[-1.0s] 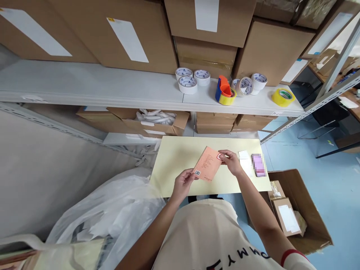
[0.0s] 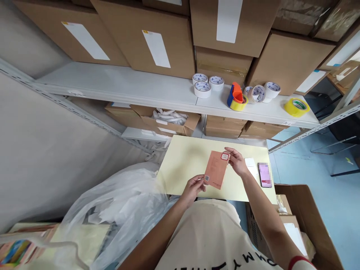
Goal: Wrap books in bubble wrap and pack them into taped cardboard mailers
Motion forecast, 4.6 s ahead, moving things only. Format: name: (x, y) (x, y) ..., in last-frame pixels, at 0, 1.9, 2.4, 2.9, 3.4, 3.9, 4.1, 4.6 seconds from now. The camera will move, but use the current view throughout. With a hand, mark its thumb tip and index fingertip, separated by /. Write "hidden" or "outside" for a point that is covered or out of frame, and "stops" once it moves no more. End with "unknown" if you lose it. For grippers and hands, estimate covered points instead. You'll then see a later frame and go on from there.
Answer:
small pink book: (216, 170) (176, 164) (175, 162) (177, 147) stops
left hand: (205, 178)/(207, 177) (173, 171)/(174, 171) (171, 172)/(173, 168) (173, 158)/(174, 153) (174, 156)/(174, 151) (175, 159)/(170, 153) (176, 163)/(172, 157) (178, 191)/(178, 187)
right hand: (227, 154)/(224, 149) (184, 170)/(186, 166) (179, 175)/(184, 168) (182, 159)/(183, 152) (182, 157)/(183, 150) (180, 165)/(187, 154) (182, 172)/(187, 162) (194, 191)/(194, 185)

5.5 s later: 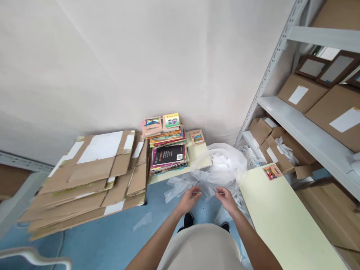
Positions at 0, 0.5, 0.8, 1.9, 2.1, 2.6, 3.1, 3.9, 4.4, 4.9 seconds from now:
orange and blue tape dispenser: outside outside outside outside outside outside (326, 248) (312, 256) stops
left hand: (203, 193)/(202, 189) (182, 189)/(184, 186) (194, 181)/(194, 179) (334, 190)/(333, 187) outside outside (319, 252)/(314, 239) (290, 253)/(288, 238) (256, 198)/(256, 195) (219, 171)/(219, 168)
right hand: (215, 192)/(215, 190) (194, 185)/(196, 183) (206, 176)/(207, 175) outside outside outside (326, 263)/(334, 265) outside (266, 199)/(262, 195) (223, 171)/(221, 170)

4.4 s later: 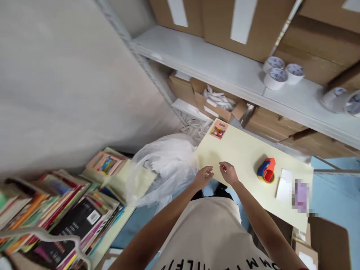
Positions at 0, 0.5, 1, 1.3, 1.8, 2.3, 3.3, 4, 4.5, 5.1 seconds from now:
small pink book: (219, 130) (219, 130) (219, 130) (219, 130) (219, 130) (219, 130) (219, 130) (219, 130) (219, 132) (234, 172)
sheet of bubble wrap: hidden (166, 161) (162, 166) (162, 174) (196, 152) (224, 163) (225, 164) (221, 161) stops
left hand: (213, 173)/(213, 169) (168, 176)/(167, 171) (158, 174)/(158, 171) (147, 169)/(145, 170) (193, 171)/(205, 161) (203, 147)/(201, 154) (215, 171)/(214, 157) (213, 140)/(210, 135) (214, 136)/(214, 135) (228, 175)/(229, 169)
right hand: (221, 167)/(217, 165) (172, 172)/(169, 172) (167, 164)/(169, 159) (174, 171)/(180, 161) (199, 172)/(199, 163) (256, 166)/(251, 170) (235, 183)/(239, 169) (222, 146)/(226, 143) (220, 140)/(223, 138) (238, 179)/(239, 177)

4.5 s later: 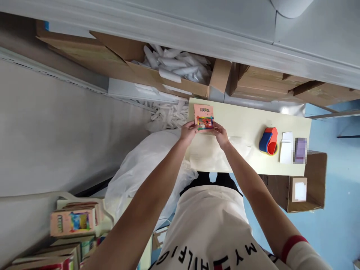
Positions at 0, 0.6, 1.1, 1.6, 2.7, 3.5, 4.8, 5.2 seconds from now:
small pink book: (204, 118) (238, 158) (241, 155) (241, 156) (239, 157) (249, 158) (204, 122) (201, 117)
sheet of bubble wrap: (219, 152) (219, 152) (219, 152) (220, 150) (228, 156) (237, 154) (204, 121) (201, 115)
left hand: (200, 125)/(200, 123) (231, 163)/(230, 155) (236, 163)/(234, 153) (235, 165)/(235, 155) (230, 156)/(228, 155) unknown
right hand: (211, 128)/(211, 122) (243, 162)/(243, 158) (246, 160)/(246, 154) (242, 159)/(243, 155) (233, 163)/(232, 158) (247, 164)/(245, 156) (209, 140)/(210, 129) (208, 136)/(208, 124)

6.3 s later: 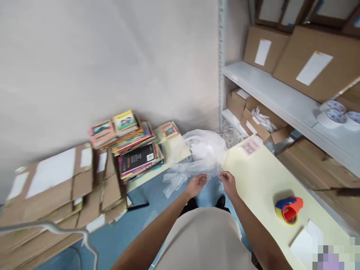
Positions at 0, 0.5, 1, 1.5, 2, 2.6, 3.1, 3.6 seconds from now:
cardboard mailer box with white labels: (51, 184) (51, 184) (51, 184) (45, 190) (42, 189) (33, 233) (88, 226) (179, 195)
left hand: (208, 181)/(208, 178) (127, 215)/(130, 210) (51, 237)/(60, 234) (44, 211)/(43, 218) (29, 218)/(45, 220) outside (4, 250)/(21, 243) (146, 178)/(148, 176)
right hand: (221, 176)/(220, 175) (146, 204)/(148, 201) (87, 214)/(93, 204) (77, 197)/(91, 181) (63, 188)/(75, 180) (78, 222)/(98, 201) (117, 200)/(132, 185) (214, 214)/(219, 207)

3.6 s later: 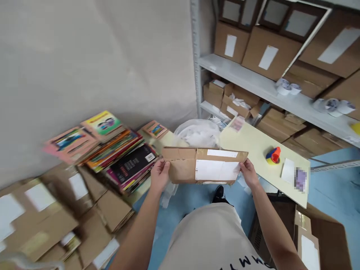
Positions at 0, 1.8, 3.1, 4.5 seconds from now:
cardboard mailer box with white labels: (205, 165) (260, 122) (261, 138) (254, 137)
right hand: (239, 161)/(238, 159) (287, 135)/(281, 135) (276, 148)/(275, 145) (265, 146)/(265, 143)

